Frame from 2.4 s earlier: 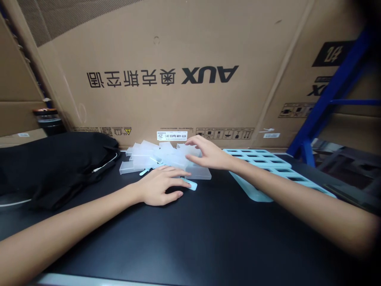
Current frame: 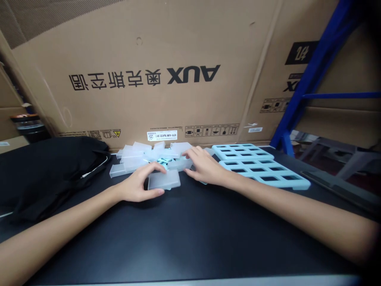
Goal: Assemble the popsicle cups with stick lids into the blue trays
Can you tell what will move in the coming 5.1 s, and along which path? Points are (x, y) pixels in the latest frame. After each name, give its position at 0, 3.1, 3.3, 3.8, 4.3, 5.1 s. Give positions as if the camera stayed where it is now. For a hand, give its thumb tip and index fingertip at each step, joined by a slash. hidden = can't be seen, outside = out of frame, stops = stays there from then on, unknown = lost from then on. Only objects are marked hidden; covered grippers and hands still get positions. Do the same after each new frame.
translucent popsicle cup: (180, 164) (189, 195) (193, 198) (190, 194) (191, 196) (194, 187)
translucent popsicle cup: (164, 180) (142, 185) stops
light blue slotted lid: hidden (185, 215) (185, 214) (192, 211) (191, 212) (191, 202)
left hand: (162, 190)/(165, 174) (189, 204)/(182, 195) (195, 221)/(188, 203) (189, 214)/(187, 192) (189, 213)/(188, 195) (184, 208)/(178, 198)

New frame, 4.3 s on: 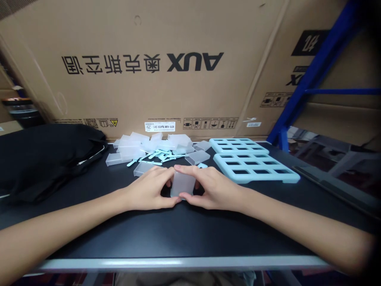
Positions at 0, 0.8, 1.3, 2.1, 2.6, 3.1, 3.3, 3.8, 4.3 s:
translucent popsicle cup: (183, 184) (187, 176) (183, 178) (198, 168) (203, 169) (203, 173) (208, 179) (212, 181) (199, 185)
light blue slotted lid: (183, 198) (183, 189) (182, 191) (194, 182) (188, 167) (189, 172) (194, 175) (198, 181) (184, 184)
light blue popsicle stick: hidden hidden hidden (174, 164) (173, 172) (181, 193) (177, 192) (182, 184) (177, 185)
left hand: (181, 200)/(181, 183) (176, 195)/(172, 185) (177, 193)/(172, 181) (166, 177)/(166, 174) (165, 178)/(169, 176) (173, 191)/(177, 188) (174, 199)/(177, 189) (171, 186)/(173, 184) (179, 190)/(177, 180)
right hand: (185, 195)/(174, 168) (190, 191)/(181, 162) (188, 192)/(175, 164) (197, 177)/(191, 157) (201, 171)/(214, 166) (201, 179)/(196, 173) (204, 179)/(192, 168) (210, 178)/(193, 169) (199, 189)/(181, 173)

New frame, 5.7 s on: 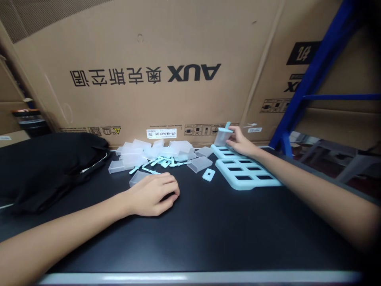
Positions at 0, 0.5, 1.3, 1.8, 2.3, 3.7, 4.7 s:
translucent popsicle cup: (222, 138) (203, 151) (203, 151) (200, 155) (172, 196) (171, 191) hidden
light blue slotted lid: (226, 130) (216, 149) (211, 157) (206, 162) (182, 200) (180, 183) hidden
light blue popsicle stick: (227, 126) (222, 142) (212, 174) (212, 174) (216, 170) (207, 158) (188, 174)
left hand: (175, 197)/(175, 199) (174, 197)/(175, 199) (177, 201)/(184, 197) (178, 198)/(187, 182) (174, 202)/(186, 186) (182, 201)/(185, 184) unknown
right hand: (224, 142)/(226, 131) (232, 138)/(233, 131) (214, 162)/(204, 160) (210, 163)/(205, 159) (202, 179)/(189, 169) (215, 161)/(217, 154) (190, 181)/(189, 178)

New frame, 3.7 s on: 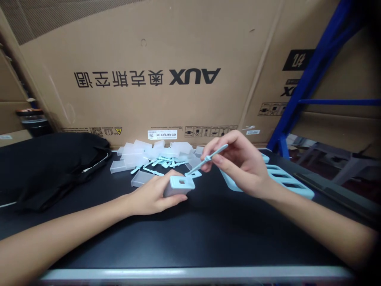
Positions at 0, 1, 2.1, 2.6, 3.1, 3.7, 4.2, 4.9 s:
translucent popsicle cup: (174, 190) hidden (178, 178) (208, 145) (222, 142) (221, 143) (220, 143) (224, 141)
light blue slotted lid: (182, 183) hidden (185, 174) (216, 134) (226, 133) (225, 134) (221, 136) (224, 135)
light blue popsicle stick: (208, 158) (190, 174) (185, 173) (219, 128) (229, 129) (227, 130) stops
right hand: (217, 160)/(218, 154) (193, 180)/(191, 177) (186, 190)/(187, 165) (210, 148)/(217, 135) (222, 139)/(229, 133) (220, 140)/(227, 133) (218, 149)/(223, 138) (212, 153)/(211, 148)

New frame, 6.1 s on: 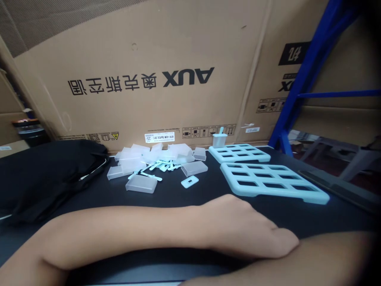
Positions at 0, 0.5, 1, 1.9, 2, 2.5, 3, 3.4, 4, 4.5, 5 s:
translucent popsicle cup: (194, 168) (194, 168) (199, 169) (209, 169) (208, 175) (206, 178) (201, 178) stops
light blue slotted lid: (190, 182) (190, 182) (192, 185) (196, 192) (196, 192) (196, 192) (196, 192) (197, 192) (197, 193) (198, 194) (200, 196)
left hand: (272, 246)/(264, 249) (294, 239)/(289, 253) (196, 199)/(197, 190) (192, 196)/(190, 185) (193, 196)/(190, 185) (193, 196)/(188, 184) (194, 196)/(186, 184) (194, 197)/(188, 185) (193, 196)/(188, 187) (191, 194)/(186, 188) (190, 187)/(186, 184)

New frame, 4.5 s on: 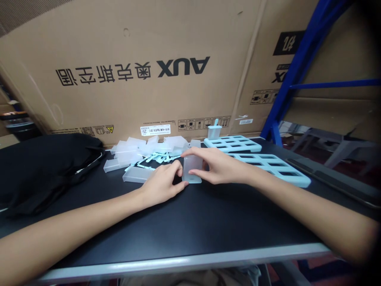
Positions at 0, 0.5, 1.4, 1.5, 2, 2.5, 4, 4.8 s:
translucent popsicle cup: (192, 168) (195, 169) (210, 150) (210, 150) (203, 157) (200, 164) (215, 135) (228, 130)
light blue slotted lid: (192, 180) (194, 182) (202, 162) (202, 162) (195, 168) (187, 168) (216, 123) (229, 121)
light blue popsicle stick: hidden hidden (183, 167) (186, 169) (185, 171) (182, 168) (218, 114) (231, 116)
left hand: (186, 182)/(181, 177) (185, 176)/(181, 173) (171, 171)/(174, 172) (173, 172)/(177, 173) (176, 175)/(181, 171) (184, 169)/(175, 163) (183, 172)/(189, 169) (183, 185)/(189, 187)
right hand: (194, 173)/(182, 159) (195, 176)/(186, 165) (206, 157)/(208, 144) (206, 156)/(209, 145) (198, 161)/(201, 151) (195, 173)/(198, 159) (213, 136)/(219, 123) (224, 128)/(231, 120)

